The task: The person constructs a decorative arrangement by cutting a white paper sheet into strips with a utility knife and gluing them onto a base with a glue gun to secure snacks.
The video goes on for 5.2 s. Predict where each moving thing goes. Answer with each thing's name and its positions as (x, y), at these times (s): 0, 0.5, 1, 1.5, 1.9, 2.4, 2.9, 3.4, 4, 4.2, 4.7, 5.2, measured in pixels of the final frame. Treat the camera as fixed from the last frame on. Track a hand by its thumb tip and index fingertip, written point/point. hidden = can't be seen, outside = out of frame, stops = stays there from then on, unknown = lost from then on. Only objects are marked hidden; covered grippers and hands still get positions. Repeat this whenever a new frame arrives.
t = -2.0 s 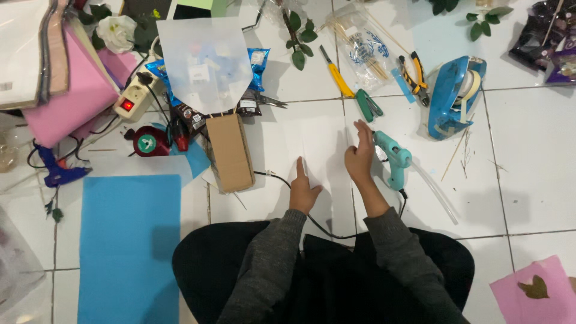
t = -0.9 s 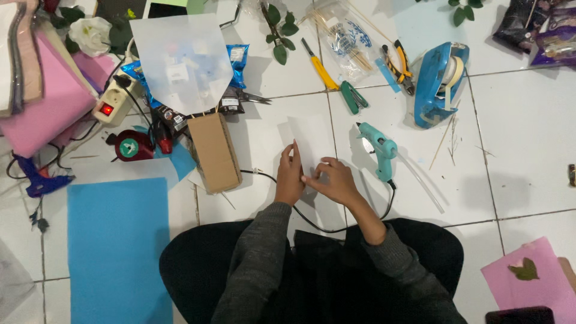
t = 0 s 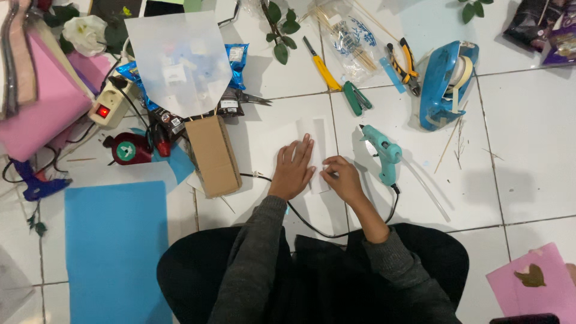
translucent white paper sheet: (312, 155) (311, 154) (311, 154) (313, 153) (314, 148) (263, 142) (261, 147) stops
translucent white paper sheet: hidden hidden hidden hidden hidden (329, 161) (330, 160) (322, 167) (318, 156) (327, 155) (324, 149) (363, 115)
left hand: (315, 166)/(314, 142) (321, 171)/(312, 138) (321, 174)/(311, 138) (316, 169)/(320, 148) (312, 161)/(315, 143) (259, 149)/(255, 137) (269, 156)/(268, 138) (325, 172)/(295, 137) (324, 180)/(296, 137) (294, 159)/(297, 150) (309, 175)/(303, 149) (297, 157)/(297, 154)
right hand: (322, 174)/(325, 174) (321, 173)/(326, 174) (321, 175)/(318, 155) (332, 173)/(330, 158) (339, 176)/(343, 160) (333, 166)/(337, 166) (338, 178)/(339, 182) (337, 158)/(339, 147) (331, 156)/(337, 145) (341, 150)/(348, 141) (348, 148)/(352, 140) (376, 119)/(380, 118)

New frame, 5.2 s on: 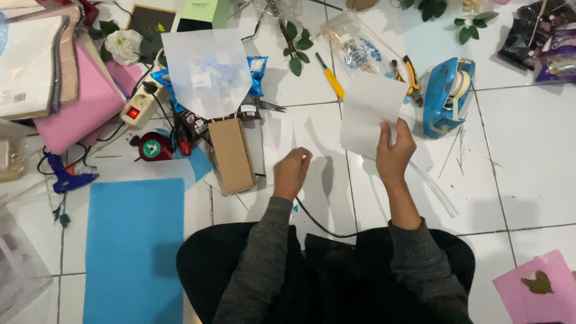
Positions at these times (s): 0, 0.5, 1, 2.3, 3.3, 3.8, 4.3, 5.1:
teal glue gun: (393, 153) (393, 153) (393, 153) (374, 157) (387, 157) (374, 151) (386, 152) (388, 154)
translucent white paper sheet: (372, 117) (383, 106) (339, 140) (320, 147) stops
left hand: (309, 158)/(310, 155) (339, 162)/(323, 138) (314, 156)/(316, 159) (337, 174)/(330, 153) (337, 174)/(330, 153) (337, 174)/(329, 152) (341, 177)/(327, 153) (330, 173)/(327, 153)
right hand: (383, 121)/(386, 120) (397, 111)/(401, 108) (352, 140)/(359, 127) (362, 166)/(370, 167) (379, 165)/(384, 172) (363, 160)/(374, 164) (375, 168)/(394, 152) (345, 174)/(355, 165)

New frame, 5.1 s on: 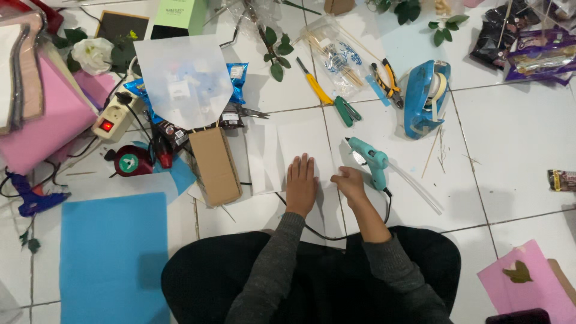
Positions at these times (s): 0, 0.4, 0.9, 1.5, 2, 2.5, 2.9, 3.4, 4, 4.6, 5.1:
left hand: (316, 178)/(312, 159) (310, 180)/(310, 160) (306, 178)/(306, 160) (303, 177)/(308, 162) (269, 166)/(265, 151) (275, 170)/(273, 156) (274, 169)/(273, 155) (279, 172)/(291, 158) (283, 175)/(294, 157) (306, 180)/(298, 155) (308, 179)/(297, 153)
right hand: (331, 179)/(341, 169) (325, 180)/(332, 165) (333, 154)/(329, 146) (312, 154)/(311, 136) (308, 158)/(306, 139) stops

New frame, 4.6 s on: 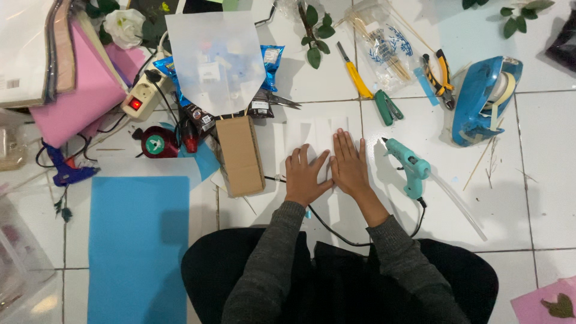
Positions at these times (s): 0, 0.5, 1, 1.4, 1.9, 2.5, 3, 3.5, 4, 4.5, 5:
teal glue gun: (411, 163) (411, 163) (411, 163) (411, 163) (411, 163) (411, 163) (411, 163) (407, 160) (351, 178) (352, 185) (381, 186)
translucent white paper sheet: (301, 153) (300, 153) (300, 152) (299, 151) (294, 155) (293, 154) (310, 162) (305, 168) stops
translucent white paper sheet: (337, 155) (337, 154) (339, 153) (336, 154) (336, 155) (343, 144) stops
left hand: (331, 178)/(326, 151) (333, 177)/(325, 149) (332, 177)/(325, 148) (332, 178)/(325, 149) (301, 161)/(310, 141) (300, 171)/(297, 159) (312, 177)/(315, 159) (313, 186)/(306, 162) (318, 189)/(308, 162) stops
right hand: (332, 156)/(333, 135) (334, 156)/(333, 133) (335, 165)/(335, 141) (330, 157)/(333, 124) (342, 159)/(336, 139) (338, 159)/(335, 140) (371, 200)/(379, 200) (393, 167)/(404, 162) (336, 184)/(346, 180) (340, 193)/(349, 188) (363, 193)/(376, 188)

